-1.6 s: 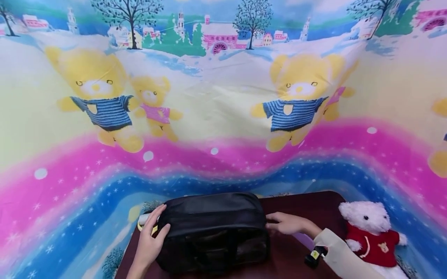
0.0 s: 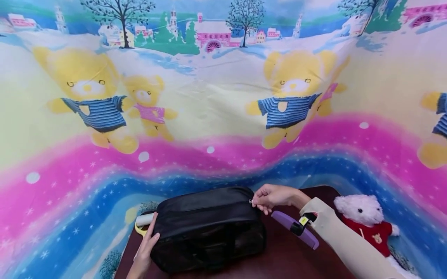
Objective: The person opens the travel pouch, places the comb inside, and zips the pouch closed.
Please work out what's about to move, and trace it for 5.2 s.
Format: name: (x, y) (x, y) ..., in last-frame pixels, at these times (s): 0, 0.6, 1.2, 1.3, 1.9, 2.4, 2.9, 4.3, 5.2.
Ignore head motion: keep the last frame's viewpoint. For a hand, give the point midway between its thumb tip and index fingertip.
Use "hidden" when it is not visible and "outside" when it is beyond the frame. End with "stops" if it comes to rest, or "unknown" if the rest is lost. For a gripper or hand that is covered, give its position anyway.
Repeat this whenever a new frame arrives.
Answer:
right hand: (256, 207) (247, 201) (240, 209) (238, 211) (239, 216) (243, 219) (248, 213) (210, 214) (174, 216)

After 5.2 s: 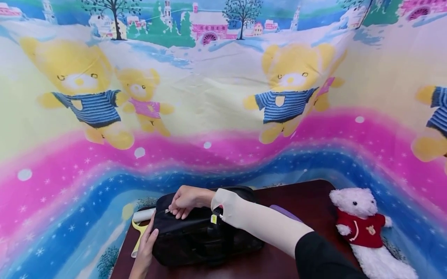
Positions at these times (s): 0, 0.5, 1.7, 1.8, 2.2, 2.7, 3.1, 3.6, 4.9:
black zippered travel pouch: (206, 231) (205, 233) (206, 231) (206, 231) (210, 231) (213, 227) stops
purple plastic comb: (286, 214) (286, 214) (286, 214) (286, 214) (286, 214) (286, 214) (286, 214) (295, 217) (298, 218)
left hand: (157, 217) (157, 219) (157, 219) (156, 219) (160, 217) (188, 215) (193, 213) (206, 212) (208, 209)
right hand: (171, 212) (162, 215) (172, 214) (172, 214) (195, 207) (298, 204) (303, 226) (301, 225) (307, 226)

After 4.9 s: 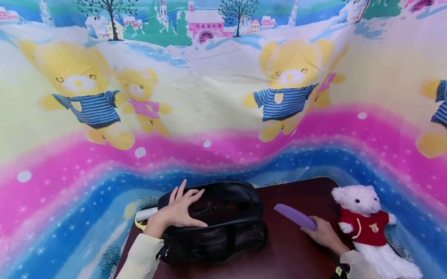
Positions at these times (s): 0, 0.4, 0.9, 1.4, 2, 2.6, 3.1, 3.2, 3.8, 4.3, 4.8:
purple plastic comb: (296, 216) (295, 195) (264, 187) (242, 200) (216, 205) (209, 210) (206, 217) (207, 218) (203, 214) (200, 211) (199, 213)
right hand: (308, 224) (307, 200) (280, 188) (252, 196) (225, 198) (217, 205) (211, 213) (213, 214) (207, 211) (204, 209) (203, 213)

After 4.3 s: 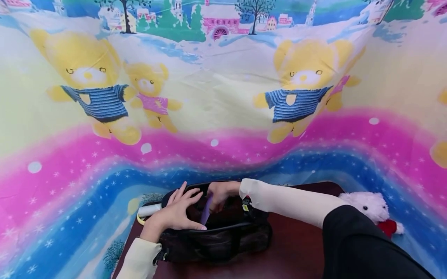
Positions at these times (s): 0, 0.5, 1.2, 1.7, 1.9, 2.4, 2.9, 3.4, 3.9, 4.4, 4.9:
purple plastic comb: (207, 211) (205, 213) (209, 223) (211, 227) (214, 243) stops
right hand: (210, 209) (208, 213) (220, 223) (224, 225) (227, 224) (242, 208) (240, 215) (201, 216) (182, 216) (181, 213) (190, 211)

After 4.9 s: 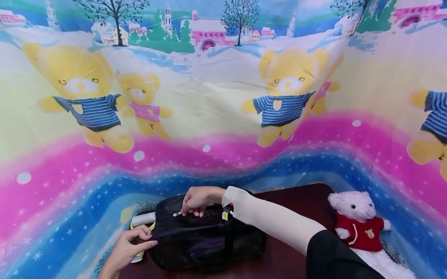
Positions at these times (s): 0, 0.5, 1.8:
right hand: (183, 216) (213, 208) (274, 213)

